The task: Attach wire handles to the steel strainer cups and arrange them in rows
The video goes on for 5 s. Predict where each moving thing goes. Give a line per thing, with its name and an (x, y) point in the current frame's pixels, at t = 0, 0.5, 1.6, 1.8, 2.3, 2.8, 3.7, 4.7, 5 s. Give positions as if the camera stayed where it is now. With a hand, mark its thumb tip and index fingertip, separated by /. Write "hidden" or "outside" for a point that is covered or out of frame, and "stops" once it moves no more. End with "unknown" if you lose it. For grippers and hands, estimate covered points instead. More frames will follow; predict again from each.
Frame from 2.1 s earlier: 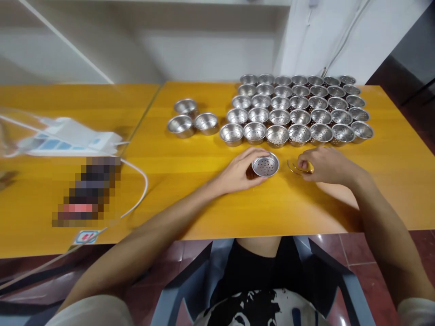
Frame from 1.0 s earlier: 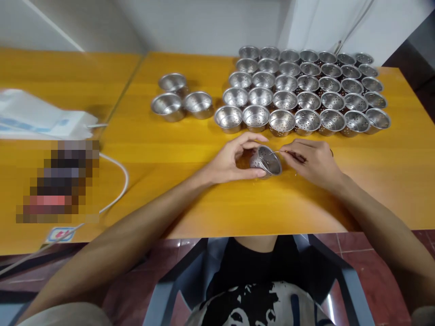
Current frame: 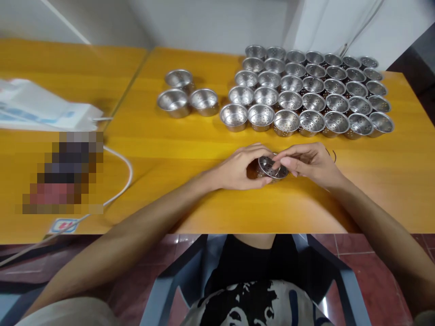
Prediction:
perforated steel strainer cup: (272, 168) (267, 167) (275, 164) (257, 161) (236, 138) (249, 138) stops
perforated steel strainer cup: (173, 102) (173, 102) (173, 102) (173, 102) (173, 102) (173, 102) (173, 102) (165, 83) (273, 159)
left hand: (270, 181)/(273, 166) (270, 180)/(274, 164) (272, 182)/(286, 146) (254, 176)/(268, 143) (240, 152)/(238, 123) (255, 156)/(251, 125) (254, 154)/(252, 125) (186, 93)/(164, 98) (278, 175)/(262, 158)
right hand: (278, 163)/(273, 165) (272, 178)/(281, 169) (274, 164)/(271, 156) (277, 160)/(271, 154) (281, 160)/(275, 165) (281, 162)/(273, 166) (280, 163)/(272, 166) (325, 154)/(329, 150) (321, 154)/(324, 154)

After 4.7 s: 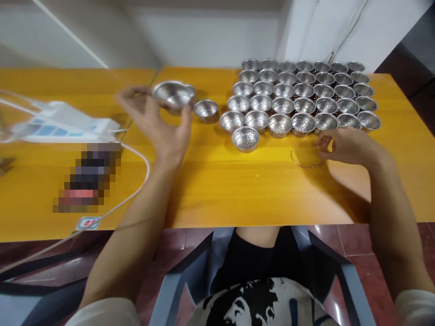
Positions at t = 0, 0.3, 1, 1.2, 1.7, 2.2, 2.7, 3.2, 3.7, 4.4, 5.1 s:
perforated steel strainer cup: (171, 95) (267, 156) (268, 170) (268, 171) (268, 167) (272, 170) (269, 167) (263, 165) (262, 167) (263, 163) (276, 146)
thin curved wire handle: (302, 165) (300, 158) (279, 152) (277, 152) (280, 156) (278, 159) (273, 161) (271, 161) (268, 162) hidden hidden
left hand: (189, 103)/(171, 108) (271, 169)/(258, 156) (269, 187)/(268, 160) (269, 187)/(268, 163) (267, 186)/(266, 154) (270, 190)/(268, 157) (267, 182)/(272, 163) (261, 164)/(267, 160) (265, 171)/(266, 163) (271, 184)/(270, 156) (244, 154)/(241, 154)
right hand: (318, 151)/(322, 147) (315, 151)/(317, 151) (280, 152)/(276, 156) (279, 152)/(275, 157) (278, 156)/(278, 160) (273, 159)/(271, 162) (273, 156)/(273, 167) (268, 165)/(277, 168) (264, 169)/(274, 171) (269, 159)/(266, 145) (284, 145)/(276, 133)

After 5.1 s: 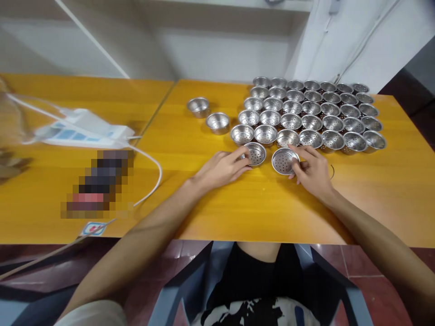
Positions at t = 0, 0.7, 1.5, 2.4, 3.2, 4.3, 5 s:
perforated steel strainer cup: (285, 161) (280, 155) stops
perforated steel strainer cup: (218, 122) (218, 122) (218, 122) (211, 114) (262, 163) (271, 179) (261, 169)
thin curved wire handle: hidden hidden hidden (309, 173) (276, 153) (279, 166) (271, 171)
left hand: (252, 167)/(250, 166) (252, 164)/(251, 159) (255, 168)/(252, 160) (225, 128)/(209, 123) (259, 176)/(259, 145) (272, 194)/(276, 170) (267, 190)/(270, 161)
right hand: (292, 161)/(285, 149) (285, 157)/(283, 141) (284, 166)/(283, 162) (315, 181)/(319, 180) (278, 152)/(278, 156) (281, 160)/(275, 172) (268, 177)/(277, 179)

